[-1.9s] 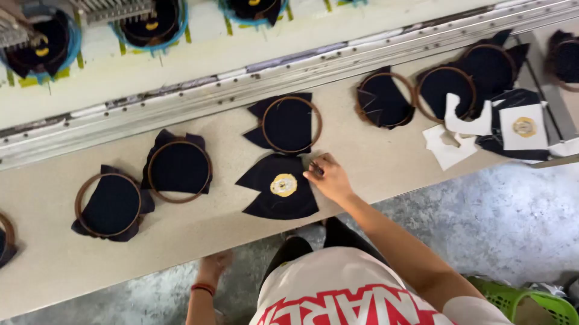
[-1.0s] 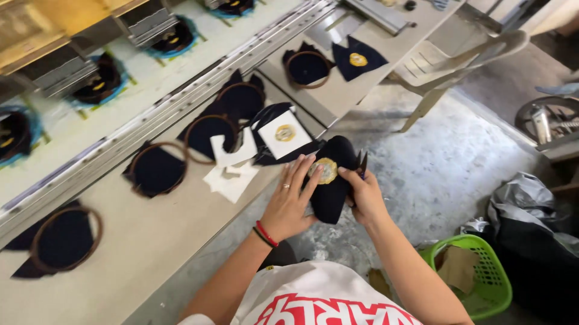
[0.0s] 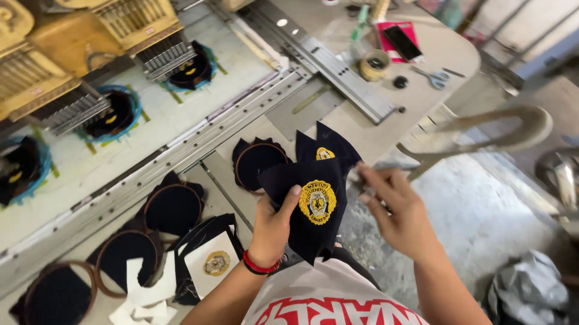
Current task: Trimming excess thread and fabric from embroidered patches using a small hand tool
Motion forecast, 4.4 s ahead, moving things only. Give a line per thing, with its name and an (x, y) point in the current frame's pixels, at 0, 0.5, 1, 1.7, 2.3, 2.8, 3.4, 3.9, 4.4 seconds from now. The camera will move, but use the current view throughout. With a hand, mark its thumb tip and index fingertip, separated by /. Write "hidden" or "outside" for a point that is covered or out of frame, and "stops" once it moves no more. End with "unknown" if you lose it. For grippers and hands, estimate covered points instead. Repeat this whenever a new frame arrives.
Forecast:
navy fabric piece with gold embroidered emblem: (315, 201) (352, 153) (371, 146) (382, 140) (374, 144) (359, 149) (364, 151) (362, 157) (358, 162)
small thread snips: (371, 191) (363, 140) (376, 129) (393, 120) (379, 127) (368, 131) (369, 134) (369, 138) (362, 142)
left hand: (302, 181)/(306, 188) (332, 142)/(337, 148) (345, 143)/(347, 143) (358, 140)/(353, 133) (351, 148)/(344, 139) (342, 157)/(331, 149) (345, 156)/(334, 146) (345, 162)/(334, 152) (341, 167)/(325, 158)
right hand: (361, 196)/(360, 168) (367, 143)/(360, 133) (374, 132)/(371, 123) (397, 123)/(390, 109) (383, 128)/(378, 121) (371, 135)/(367, 121) (371, 135)/(369, 125) (369, 141)/(367, 133) (364, 145)/(357, 137)

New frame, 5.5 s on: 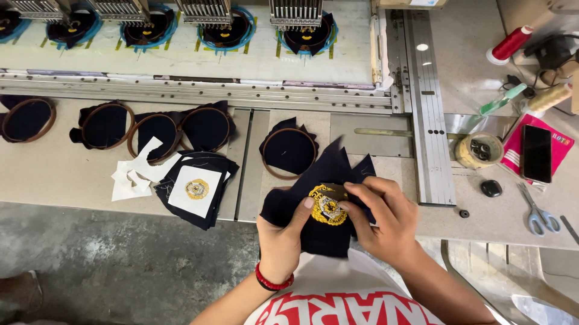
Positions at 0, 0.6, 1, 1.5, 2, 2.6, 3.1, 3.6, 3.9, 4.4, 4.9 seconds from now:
small thread snips: (347, 194) (345, 196) (351, 189) (351, 186) (352, 187) (351, 191) (353, 194) (361, 186) (360, 187) (364, 187) (365, 193)
left hand: (311, 201)/(306, 200) (310, 198)/(301, 188) (314, 195)/(303, 187) (316, 193)/(305, 182) (316, 193)/(306, 184) (317, 194)/(307, 181) (314, 189)/(315, 176) (301, 190)/(302, 173) stops
right hand: (344, 198)/(349, 184) (344, 198)/(347, 182) (352, 194)/(354, 178) (351, 189)/(354, 177) (352, 191)/(356, 176) (352, 193)/(353, 184) (356, 198)/(354, 184) (367, 194)/(366, 176) (363, 194)/(365, 178) (371, 191)/(369, 178) (370, 196)/(368, 184)

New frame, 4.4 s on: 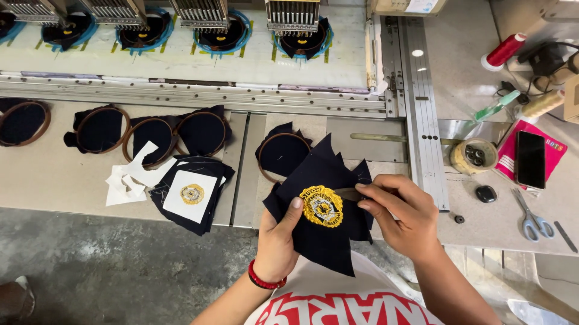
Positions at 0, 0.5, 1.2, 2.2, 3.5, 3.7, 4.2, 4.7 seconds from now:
navy fabric piece with gold embroidered emblem: (320, 206) (320, 208) (320, 204) (319, 194) (323, 193) (324, 195) stops
left hand: (297, 201)/(299, 179) (298, 198)/(299, 182) (299, 197)/(298, 183) (295, 193)/(291, 180) (306, 198)/(291, 189) (307, 200)/(292, 194) (306, 203)/(292, 198) (304, 203)/(292, 199)

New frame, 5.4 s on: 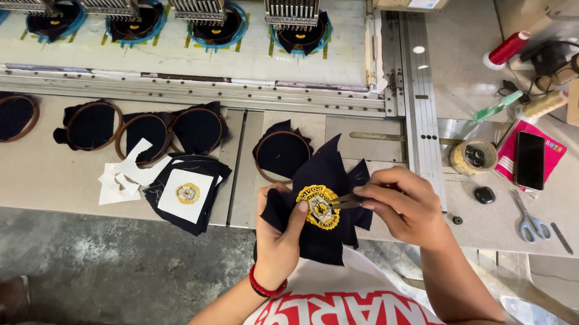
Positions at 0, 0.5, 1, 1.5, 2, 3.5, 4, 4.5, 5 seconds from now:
navy fabric piece with gold embroidered emblem: (318, 206) (320, 204) (322, 204) (320, 198) (315, 189) (305, 205) (304, 207) (303, 203) (310, 201)
small thread snips: (356, 200) (365, 192) (361, 193) (361, 198) (360, 198) (348, 194) (339, 197) (349, 197) (345, 201)
left hand: (301, 203)/(291, 196) (303, 202)/(294, 194) (305, 202)/(296, 195) (301, 196)/(292, 187) (302, 197)/(285, 179) (296, 201)/(300, 181) (298, 204)/(303, 182) (292, 200)/(296, 180) (301, 195)/(308, 181)
right hand: (367, 200)/(360, 189) (362, 199)/(361, 179) (358, 198)/(357, 181) (361, 204)/(356, 187) (341, 210)/(356, 213) (344, 198)/(347, 182) (335, 206)/(339, 183) (349, 205)/(356, 186) (340, 204)/(349, 197)

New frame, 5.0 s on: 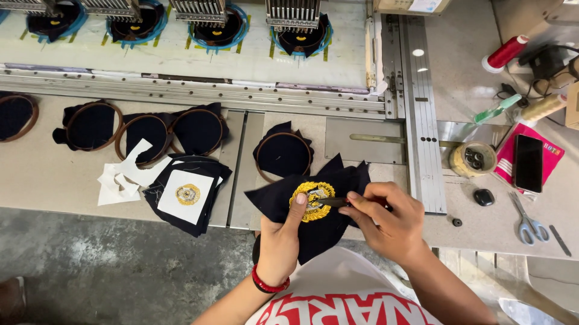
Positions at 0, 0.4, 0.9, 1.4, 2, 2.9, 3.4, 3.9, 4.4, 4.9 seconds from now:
navy fabric piece with gold embroidered emblem: (311, 201) (309, 197) (311, 196) (310, 195) (305, 186) (303, 188) (303, 186) (306, 191) (313, 199) (310, 192)
small thread snips: (346, 202) (352, 202) (353, 197) (355, 198) (353, 194) (347, 193) (353, 184) (351, 191) (343, 194) (334, 252)
left hand: (302, 196)/(309, 182) (295, 194)/(295, 179) (300, 192)/(303, 175) (301, 191)/(308, 179) (284, 190)/(287, 168) (293, 199)/(286, 173) (281, 189)/(288, 171) (283, 193)/(291, 174) (293, 202)/(298, 178) (280, 197)/(309, 186)
right hand: (341, 205)/(350, 198) (349, 206)/(357, 192) (351, 203)/(362, 188) (351, 201)/(360, 192) (347, 200)/(351, 181) (344, 194)/(343, 182) (355, 193)/(358, 174) (351, 196)/(352, 182) (345, 200)/(347, 184) (336, 226)/(305, 211)

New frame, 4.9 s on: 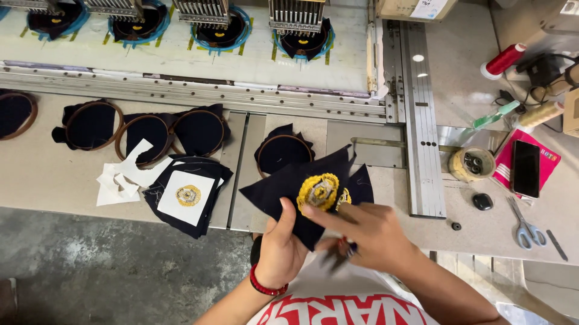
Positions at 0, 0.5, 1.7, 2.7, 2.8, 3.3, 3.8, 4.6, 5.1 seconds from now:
navy fabric piece with gold embroidered emblem: (314, 194) (314, 194) (318, 210) (318, 211) (317, 211) (319, 209) (321, 205) (316, 193) (326, 202)
small thread snips: (337, 255) (383, 165) (360, 183) (353, 194) (352, 195) (348, 199) (343, 203) (349, 182) (352, 201)
left hand: (284, 199)/(312, 188) (281, 199)/(303, 178) (299, 210)/(308, 190) (301, 213)/(309, 188) (302, 211)/(310, 188) (296, 208)/(297, 234) (294, 204)/(309, 193) (296, 193)/(314, 184) (309, 208)/(315, 209)
right hand: (339, 229)/(309, 213) (382, 156)/(386, 120) (355, 193)/(348, 182) (352, 198)/(345, 182) (354, 199)/(344, 184) (345, 203)/(339, 187) (341, 210)/(333, 192) (346, 189)/(342, 168) (346, 205)/(344, 185)

